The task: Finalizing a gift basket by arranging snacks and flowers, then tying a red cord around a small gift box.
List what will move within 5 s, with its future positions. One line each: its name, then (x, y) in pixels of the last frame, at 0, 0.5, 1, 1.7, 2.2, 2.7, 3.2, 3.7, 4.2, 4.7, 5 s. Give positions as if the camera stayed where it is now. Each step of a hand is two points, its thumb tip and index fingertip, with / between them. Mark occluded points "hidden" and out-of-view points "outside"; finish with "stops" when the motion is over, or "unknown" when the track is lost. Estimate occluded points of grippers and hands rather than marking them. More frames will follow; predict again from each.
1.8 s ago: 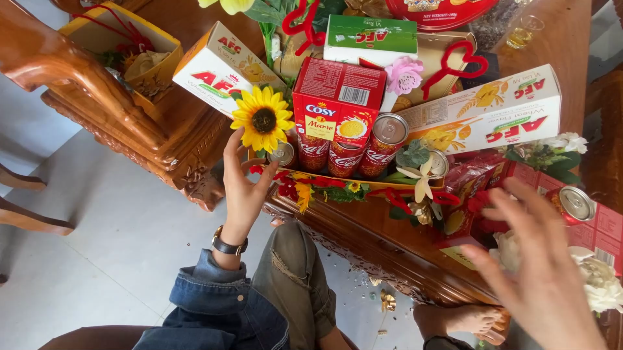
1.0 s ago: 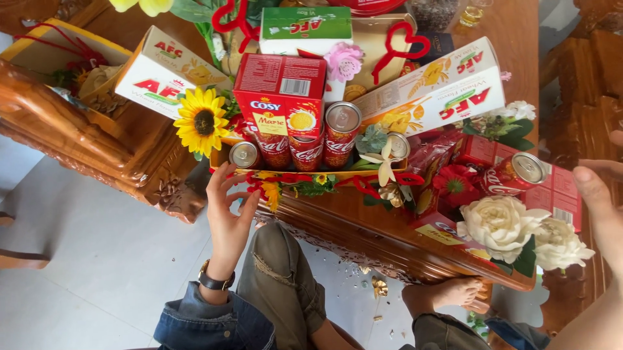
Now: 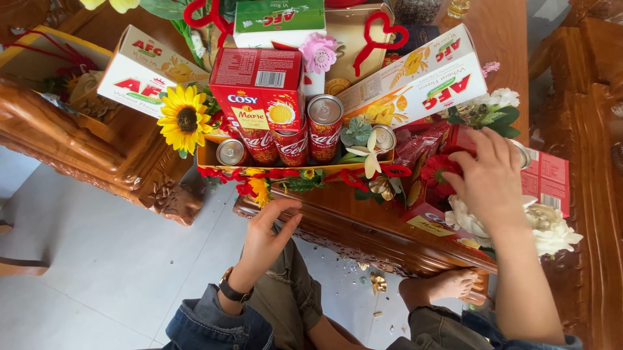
red artificial carnation: (438, 172) (421, 170) (330, 237) (326, 247) (318, 253) (214, 174) (243, 160) (223, 172) (277, 29) (277, 30) (276, 36)
left hand: (298, 218)/(300, 205) (312, 226)/(316, 214) (326, 251)/(330, 214) (322, 258)/(323, 246) (309, 258)/(309, 253) (211, 195)/(202, 190) (236, 174)/(233, 163) (215, 191)/(210, 184) (258, 45)/(254, 31) (260, 47)/(257, 38) (282, 61)/(260, 37)
right hand: (447, 174)/(456, 157) (435, 167)/(443, 162) (344, 247)/(345, 242) (337, 255)/(330, 253) (329, 257)/(323, 255) (328, 244)/(329, 241) (328, 243)/(338, 244) (332, 243)/(344, 244) (337, 245)/(349, 247) stops

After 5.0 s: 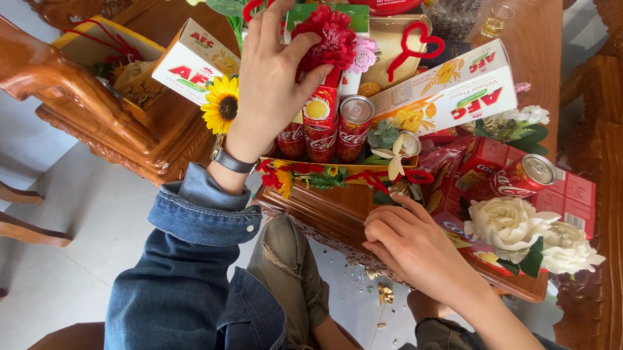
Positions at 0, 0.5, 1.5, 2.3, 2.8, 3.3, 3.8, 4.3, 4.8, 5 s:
white rose with green leaves: (507, 227) (507, 227) (507, 227) (507, 227) (508, 216) (480, 198) (376, 235) (328, 234) (192, 181) (206, 165)
left hand: (329, 62)/(313, 38) (331, 129)/(327, 111) (344, 223)/(347, 223) (347, 228)/(350, 229) (355, 236)/(357, 235) (353, 237)/(360, 216) (346, 254)/(350, 249) (320, 251)/(332, 232) (214, 193)/(176, 185) (234, 181)/(179, 183)
right hand: (364, 240)/(378, 243) (555, 186)/(559, 180) (502, 188)/(539, 155) (535, 237)/(545, 203) (513, 236)/(516, 214) (486, 230)/(491, 206) (382, 260)/(389, 246) (342, 260)/(344, 232) (314, 251)/(312, 212) (307, 252)/(305, 214)

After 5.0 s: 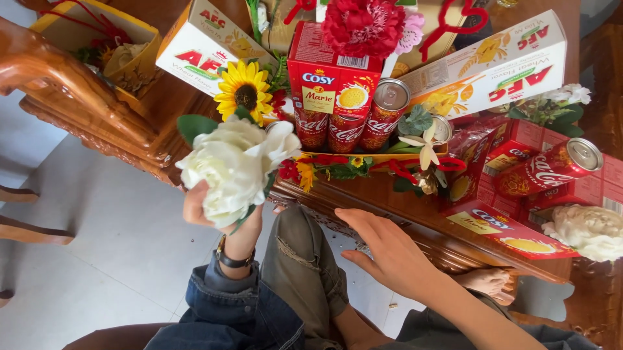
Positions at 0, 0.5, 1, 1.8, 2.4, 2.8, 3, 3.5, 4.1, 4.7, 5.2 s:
white rose with green leaves: (234, 167) (287, 133) (293, 141) (287, 138) stops
cream ruffled peony: (588, 232) (588, 232) (588, 232) (588, 232) (580, 227) (575, 224) (568, 223) (584, 239) (389, 255) (389, 246) (478, 48)
left hand: (262, 181)/(205, 189) (293, 163)/(275, 134) (298, 172)/(286, 139) (292, 184)/(265, 152) (328, 211)/(301, 179) (348, 225)/(328, 192) (351, 229)/(338, 197) (358, 232)/(349, 200) (380, 256)/(386, 229) (352, 232)/(383, 226) (328, 234)/(356, 229)
right hand: (344, 254)/(338, 212) (346, 254)/(340, 215) (345, 256)/(339, 215) (349, 257)/(341, 217) (546, 206)/(575, 189) (563, 241)/(606, 218) (590, 234)/(614, 226) outside (411, 262)/(408, 241) (395, 270)/(404, 243) (452, 72)/(501, 55)

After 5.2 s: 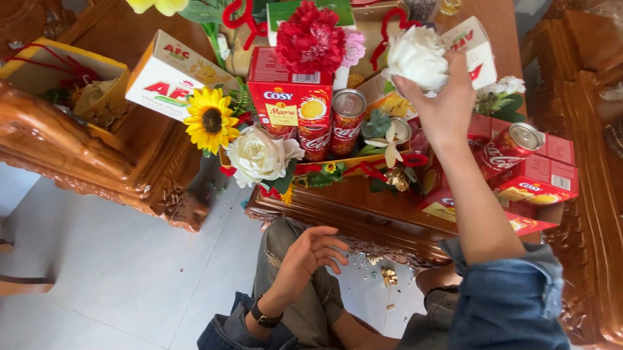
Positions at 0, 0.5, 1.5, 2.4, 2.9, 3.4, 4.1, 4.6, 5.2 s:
cream ruffled peony: (418, 57) (368, 75) (373, 79) stops
small white blossom sprig with leaves: (502, 95) (502, 95) (502, 95) (499, 95) (577, 69) (482, 134) (334, 236) (319, 241) (329, 254)
left hand: (310, 239)/(336, 231) (304, 235)/(329, 231) (353, 251)/(367, 247) (350, 250)/(363, 247) (346, 247)/(359, 245) (353, 253)/(363, 242) (337, 267)/(325, 231) (326, 256)/(284, 214) (332, 259)/(303, 215)
right hand: (398, 79)/(437, 62) (375, 87)/(376, 71) (496, 153)/(524, 124) (473, 134)/(487, 109) (601, 87)/(601, 76) unknown

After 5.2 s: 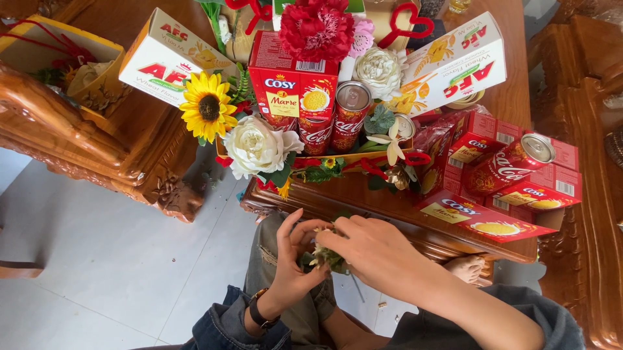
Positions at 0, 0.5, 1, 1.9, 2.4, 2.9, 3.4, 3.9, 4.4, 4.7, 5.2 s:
small white blossom sprig with leaves: (326, 253) (418, 152) (395, 128) (358, 146) (367, 140) stops
gold rose with green leaves: (398, 176) (398, 176) (398, 176) (398, 176) (398, 176) (398, 176) (398, 176) (398, 177) (419, 214) (425, 273) (379, 272)
left hand: (329, 258)/(301, 212) (325, 250)/(311, 212) (323, 251)/(318, 222) (318, 250)/(317, 225) (322, 247)/(321, 223) (342, 250)/(340, 228) (357, 257)/(356, 234) (356, 260)/(356, 238) (356, 262)/(356, 240) (368, 268)/(362, 233) (362, 272)/(368, 279)
right hand: (357, 252)/(328, 246) (434, 169)/(431, 149) (420, 147)/(401, 115) (362, 167)/(350, 141) (468, 135)/(480, 87) (586, 136)/(588, 135) (498, 159)/(486, 157) (399, 209)/(406, 198) (418, 195)/(432, 214) (427, 254)/(440, 270) (385, 269)/(372, 261)

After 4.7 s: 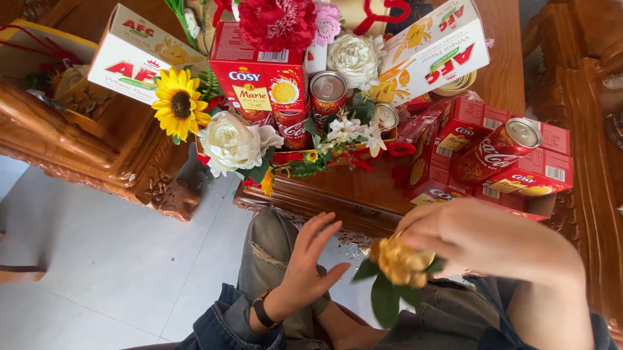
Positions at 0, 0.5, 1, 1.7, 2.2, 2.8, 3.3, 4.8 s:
gold rose with green leaves: (400, 262) (355, 263) (335, 230) (337, 231) (499, 123) (411, 52) (370, 52) (338, 78)
left hand: (349, 260)/(341, 224) (342, 264)/(349, 270) (312, 244)/(322, 250) (308, 244)/(308, 254) (310, 242)/(322, 237) (304, 239)/(315, 235) (308, 238)/(318, 235) (328, 246)/(337, 246)
right hand: (402, 243)/(418, 259) (355, 259)/(346, 252) (357, 229)/(353, 216) (349, 225)/(362, 228) (538, 110)/(522, 76) (418, 39)/(424, 59) (379, 42)/(391, 42) (612, 95)/outside

